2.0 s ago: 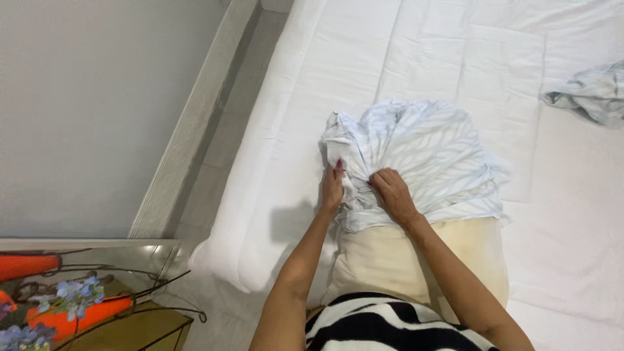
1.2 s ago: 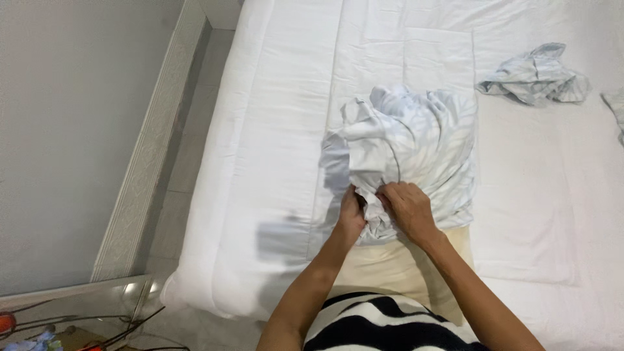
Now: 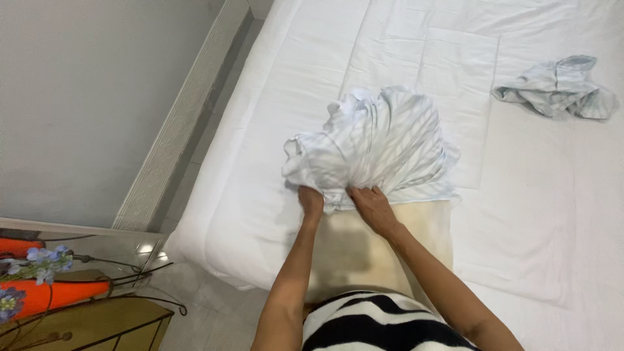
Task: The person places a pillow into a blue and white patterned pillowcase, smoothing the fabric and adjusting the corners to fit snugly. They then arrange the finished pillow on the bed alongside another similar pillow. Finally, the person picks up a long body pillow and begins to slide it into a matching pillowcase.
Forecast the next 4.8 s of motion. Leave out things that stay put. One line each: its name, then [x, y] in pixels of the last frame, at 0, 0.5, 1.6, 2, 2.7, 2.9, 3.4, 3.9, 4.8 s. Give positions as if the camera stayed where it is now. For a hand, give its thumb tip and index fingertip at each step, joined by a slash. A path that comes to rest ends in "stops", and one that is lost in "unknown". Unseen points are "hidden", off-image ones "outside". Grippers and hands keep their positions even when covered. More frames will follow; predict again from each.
cream pillow: [375, 236] [367, 222] [356, 247] [352, 243] [355, 210] [367, 205] [350, 272] [376, 236] [402, 239]
blue and white ruffled feather-print pillowcase: [375, 151] [366, 140] [366, 159] [360, 153] [357, 127] [331, 127] [348, 176] [370, 135] [389, 144]
left hand: [321, 180]/[305, 175] [341, 183]/[335, 169] [309, 220]/[311, 213] [294, 205]/[293, 192] [269, 151]/[267, 150] [249, 178]/[244, 178] [257, 201]/[252, 202] [266, 159]/[255, 168] [226, 168]/[216, 182]
right hand: [356, 200]/[352, 192] [370, 187]/[375, 165] [417, 248]/[419, 241] [429, 224]/[427, 214] [447, 172]/[448, 173] [442, 180]/[442, 184] [418, 249]/[418, 250] [467, 189]/[465, 186] [528, 185]/[530, 189]

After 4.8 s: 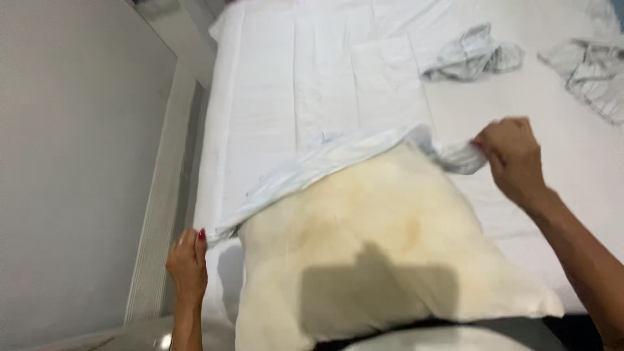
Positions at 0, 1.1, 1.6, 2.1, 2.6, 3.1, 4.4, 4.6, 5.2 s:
cream pillow: [375, 239] [397, 262] [404, 270] [394, 274] [352, 251] [356, 241] [339, 252] [351, 239] [351, 252]
blue and white ruffled feather-print pillowcase: [331, 158] [402, 146] [376, 174] [380, 183] [313, 158] [324, 170] [316, 168] [325, 154] [335, 163]
left hand: [204, 229]/[201, 244] [391, 206]/[360, 166] [391, 229]/[376, 203] [359, 232]/[362, 211] [327, 219]/[325, 198] [363, 142]/[363, 126] [389, 149]/[395, 133] [374, 173]/[375, 167] [343, 214]/[341, 214]
right hand: [466, 149]/[470, 152] [381, 175]/[387, 153] [415, 192]/[417, 172] [439, 205]/[427, 185] [392, 196]/[372, 174] [410, 157]/[403, 147] [389, 184]/[386, 175] [383, 192]/[385, 195] [399, 143]/[401, 149]

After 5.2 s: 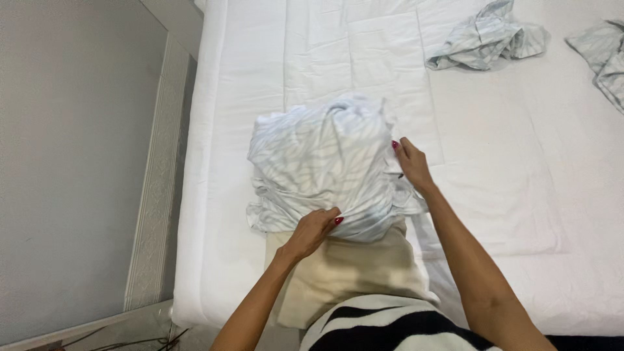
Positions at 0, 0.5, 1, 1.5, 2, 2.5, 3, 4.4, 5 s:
cream pillow: [346, 258] [340, 265] [347, 261] [342, 244] [340, 247] [359, 236] [360, 224] [359, 241] [346, 290]
blue and white ruffled feather-print pillowcase: [330, 168] [308, 175] [327, 169] [321, 162] [306, 162] [340, 147] [346, 146] [346, 163] [345, 227]
left hand: [336, 221]/[334, 221] [344, 148]/[330, 134] [360, 159]/[355, 152] [331, 158]/[315, 152] [362, 174]/[358, 174] [389, 199]/[387, 201] [320, 169]/[314, 161] [302, 194]/[305, 187] [282, 203]/[290, 191]
right hand: [397, 146]/[399, 151] [363, 201]/[367, 204] [378, 183]/[389, 168] [360, 145]/[361, 142] [362, 171]/[357, 152] [325, 168]/[313, 146] [350, 143]/[340, 130] [342, 81]/[343, 75] [411, 159]/[401, 168]

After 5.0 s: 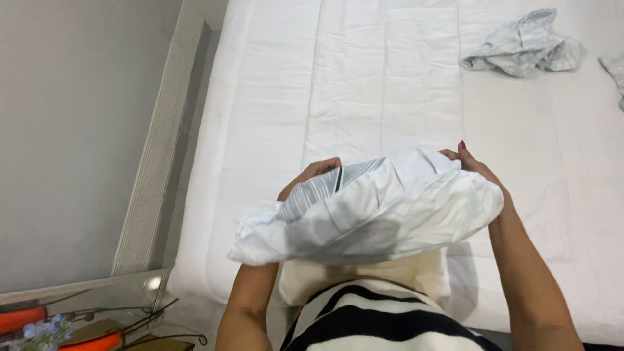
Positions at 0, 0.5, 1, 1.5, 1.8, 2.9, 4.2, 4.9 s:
cream pillow: [366, 269] [353, 252] [336, 235] [342, 225] [342, 225] [341, 242] [372, 222] [369, 215]
blue and white ruffled feather-print pillowcase: [371, 210] [325, 185] [322, 147] [316, 137] [313, 142] [332, 154] [361, 136] [355, 125]
left hand: [322, 175]/[330, 164] [258, 182]/[258, 177] [349, 144]/[334, 128] [339, 172]/[336, 171] [345, 166]/[343, 164] [321, 195]/[311, 192] [338, 204]/[332, 200] [358, 183]/[357, 165]
right hand: [440, 154]/[426, 163] [426, 162]/[410, 157] [365, 173]/[370, 158] [371, 159]/[383, 145] [330, 144]/[321, 112] [347, 198]/[342, 188] [337, 172]/[336, 161] [377, 175]/[375, 152]

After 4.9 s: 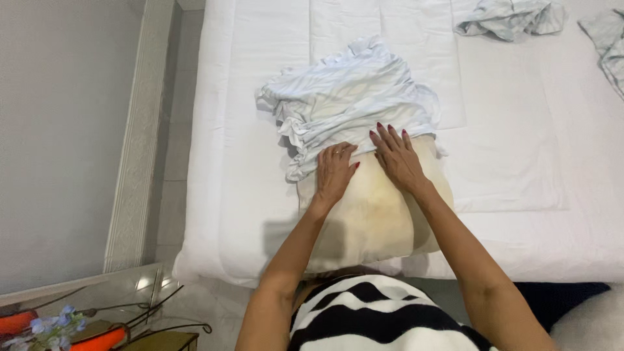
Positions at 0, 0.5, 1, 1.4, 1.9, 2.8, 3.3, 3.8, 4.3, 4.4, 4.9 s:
cream pillow: [371, 195] [366, 239] [364, 241] [369, 253] [362, 249] [317, 245] [312, 250] [335, 265] [331, 258] [335, 260] [348, 255]
blue and white ruffled feather-print pillowcase: [349, 105] [344, 143] [355, 151] [353, 155] [351, 149] [326, 151] [312, 154] [329, 174] [314, 169] [319, 169] [332, 157]
left hand: [357, 164]/[355, 146] [350, 211]/[342, 206] [414, 164]/[415, 137] [378, 190]/[379, 164] [371, 185]/[377, 160] [272, 212]/[264, 213] [256, 177]/[234, 171] [282, 208]/[278, 205] [298, 199]/[289, 183] [308, 197]/[304, 186] [310, 198]/[308, 195]
right hand: [375, 154]/[372, 131] [388, 212]/[376, 201] [371, 249]/[363, 242] [401, 208]/[398, 179] [431, 229]/[420, 219] [278, 190]/[268, 163] [275, 227]/[259, 203] [287, 192]/[281, 177] [332, 179]/[334, 162] [346, 172]/[348, 164] [379, 186]/[376, 176]

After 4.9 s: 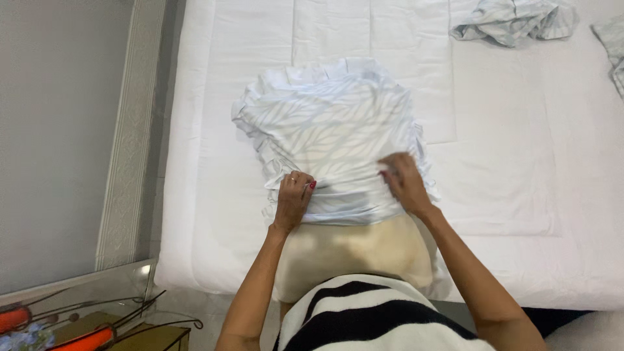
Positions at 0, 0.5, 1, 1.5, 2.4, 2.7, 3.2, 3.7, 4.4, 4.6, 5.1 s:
cream pillow: [351, 242] [362, 236] [413, 180] [329, 182] [325, 204] [333, 192] [341, 192] [328, 204] [305, 211] [311, 227] [341, 209]
blue and white ruffled feather-print pillowcase: [336, 141] [344, 140] [350, 46] [284, 95] [284, 121] [291, 114] [297, 120] [283, 130] [256, 139] [255, 156] [326, 117]
left hand: [313, 183]/[311, 181] [323, 189]/[311, 172] [333, 112]/[336, 103] [243, 188]/[244, 187] [255, 130]/[229, 112] [247, 160]/[245, 163] [279, 206]/[276, 197] [262, 212]/[263, 216] [282, 164]/[267, 139] [285, 186]/[275, 161] [330, 156]/[328, 127]
right hand: [386, 172]/[382, 161] [412, 159]/[416, 157] [347, 106]/[361, 79] [321, 120]/[314, 96] [345, 172]/[324, 154] [323, 127]/[313, 111] [273, 142]/[258, 113] [288, 147]/[288, 141] [292, 130]/[290, 105] [299, 142]/[302, 124] [382, 130]/[384, 114]

